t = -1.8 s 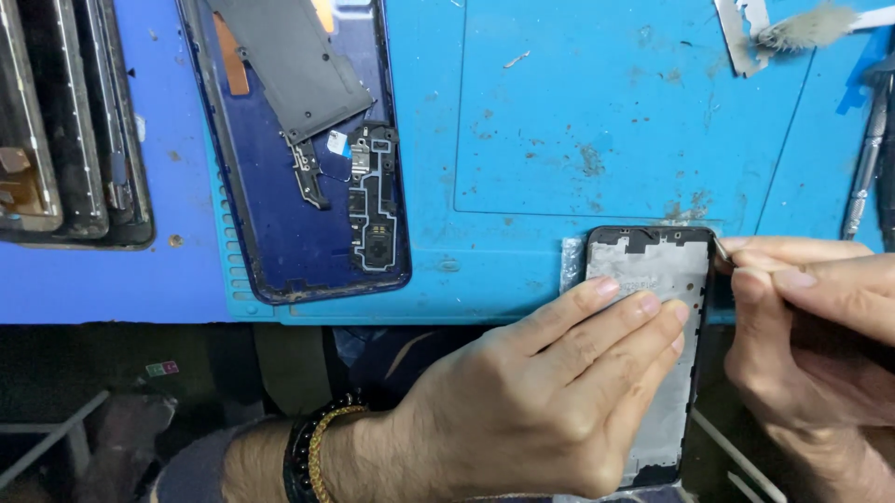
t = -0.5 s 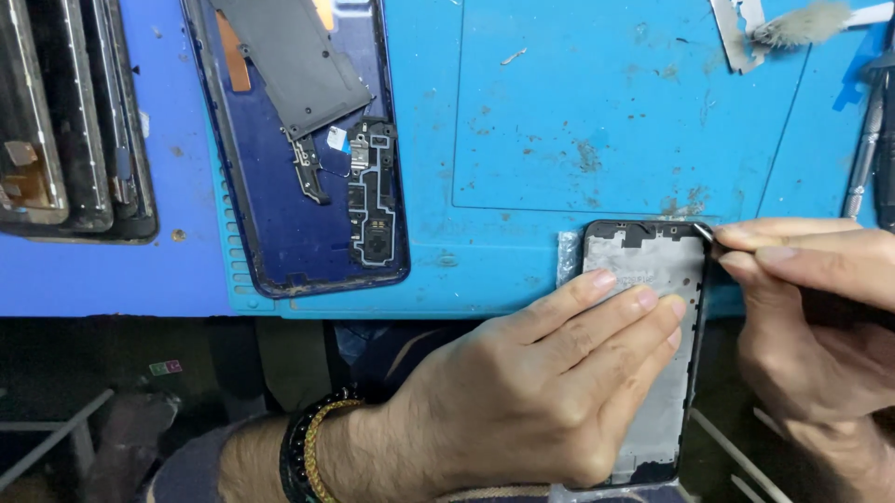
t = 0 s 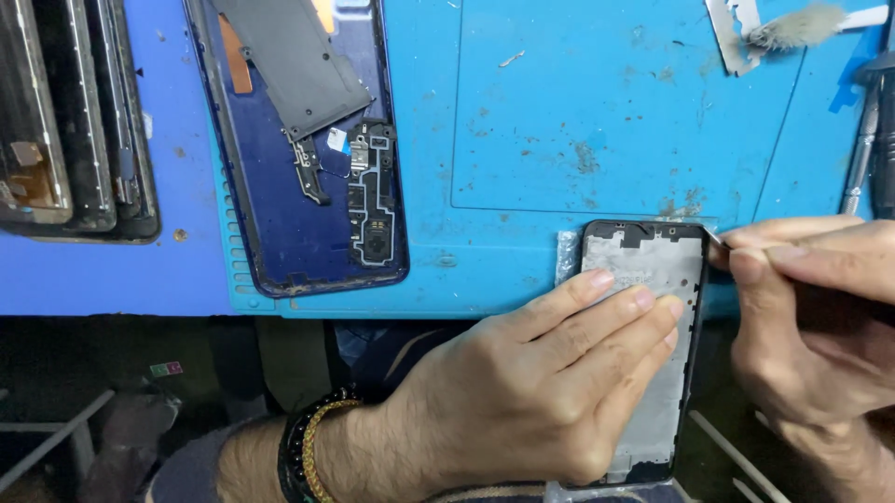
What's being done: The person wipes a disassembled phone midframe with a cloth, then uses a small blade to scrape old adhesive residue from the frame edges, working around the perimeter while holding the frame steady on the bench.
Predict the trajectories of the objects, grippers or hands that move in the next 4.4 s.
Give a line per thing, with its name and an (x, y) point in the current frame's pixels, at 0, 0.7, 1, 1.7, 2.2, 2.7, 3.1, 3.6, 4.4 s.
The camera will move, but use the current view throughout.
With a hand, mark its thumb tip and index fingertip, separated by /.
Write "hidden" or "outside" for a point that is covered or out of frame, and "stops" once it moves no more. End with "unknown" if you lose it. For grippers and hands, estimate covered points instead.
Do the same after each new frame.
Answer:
black tweezers with silver tips: (803, 284) (802, 284) (798, 279) (798, 260) (792, 269) (786, 265) (790, 265) (789, 264) (779, 265)
left hand: (627, 385)/(658, 329) (618, 369)/(651, 337) (622, 365)/(657, 341) (617, 362)/(651, 342) stops
right hand: (745, 256)/(777, 275) (741, 260)/(779, 274) (726, 252)/(770, 257) (738, 239)/(780, 251) (740, 238)/(756, 263) (737, 244)/(759, 259) (749, 246)/(775, 259) (758, 245)/(784, 247) (726, 247)/(772, 259)

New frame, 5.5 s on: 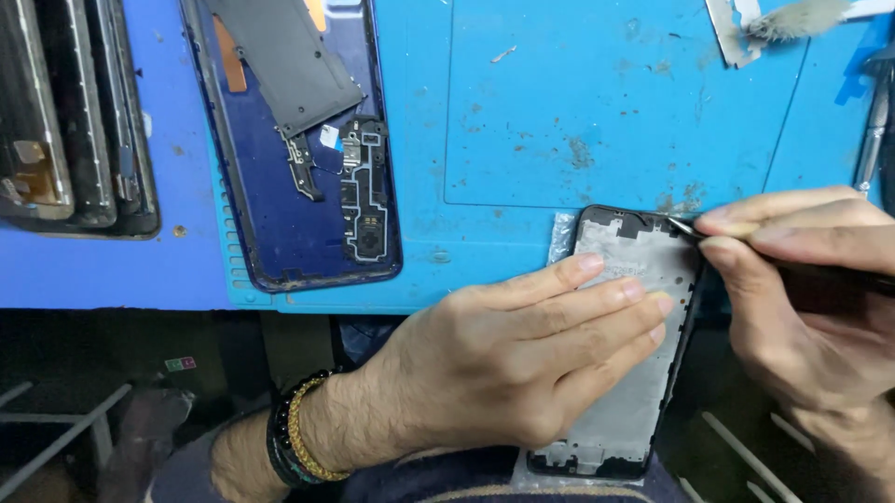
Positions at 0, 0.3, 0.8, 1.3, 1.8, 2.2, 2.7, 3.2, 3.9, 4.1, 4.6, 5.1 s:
black phone midframe with gray plate: (618, 342) (617, 343) (617, 344) (615, 345) (610, 344) (606, 344) (606, 346) (607, 344) (607, 347) (604, 348) (597, 351) (596, 352)
black tweezers with silver tips: (783, 261) (779, 267) (777, 271) (817, 254) (775, 232) (769, 223) (796, 214) (778, 243) (754, 267) (735, 261) (731, 267) (739, 270)
left hand: (610, 357)/(646, 327) (606, 355)/(649, 328) (610, 358)/(647, 328) (610, 357)/(648, 325) (606, 357)/(643, 330) (604, 358)/(639, 327) (603, 356)/(644, 326) (604, 356)/(641, 328) (604, 363)/(639, 333) (600, 364)/(639, 331) (595, 366)/(624, 334) (595, 366)/(626, 334)
right hand: (720, 239)/(773, 255) (718, 242)/(768, 259) (713, 242)/(765, 258) (748, 237)/(795, 237) (732, 229)/(790, 214) (742, 217)/(792, 210) (745, 204)/(783, 210) (728, 232)/(771, 236) (691, 237)/(737, 247) (679, 246)/(718, 250) (673, 253)/(713, 260) (676, 244)/(725, 253)

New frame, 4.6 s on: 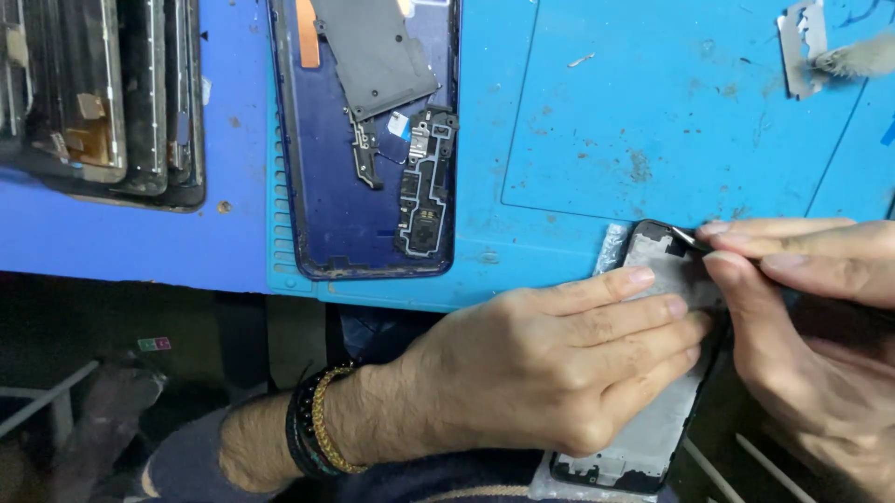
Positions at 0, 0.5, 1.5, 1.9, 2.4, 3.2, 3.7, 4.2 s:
black tweezers with silver tips: (786, 282) (794, 286) (787, 334) (787, 316) (795, 312) (807, 293) (788, 296) (771, 279)
right hand: (723, 264)/(768, 273) (728, 255)/(781, 267) (710, 270)/(760, 278) (713, 276)/(761, 275) (721, 272)/(769, 284) (750, 266)/(776, 280) (710, 273)/(768, 264) (702, 252)/(751, 267)

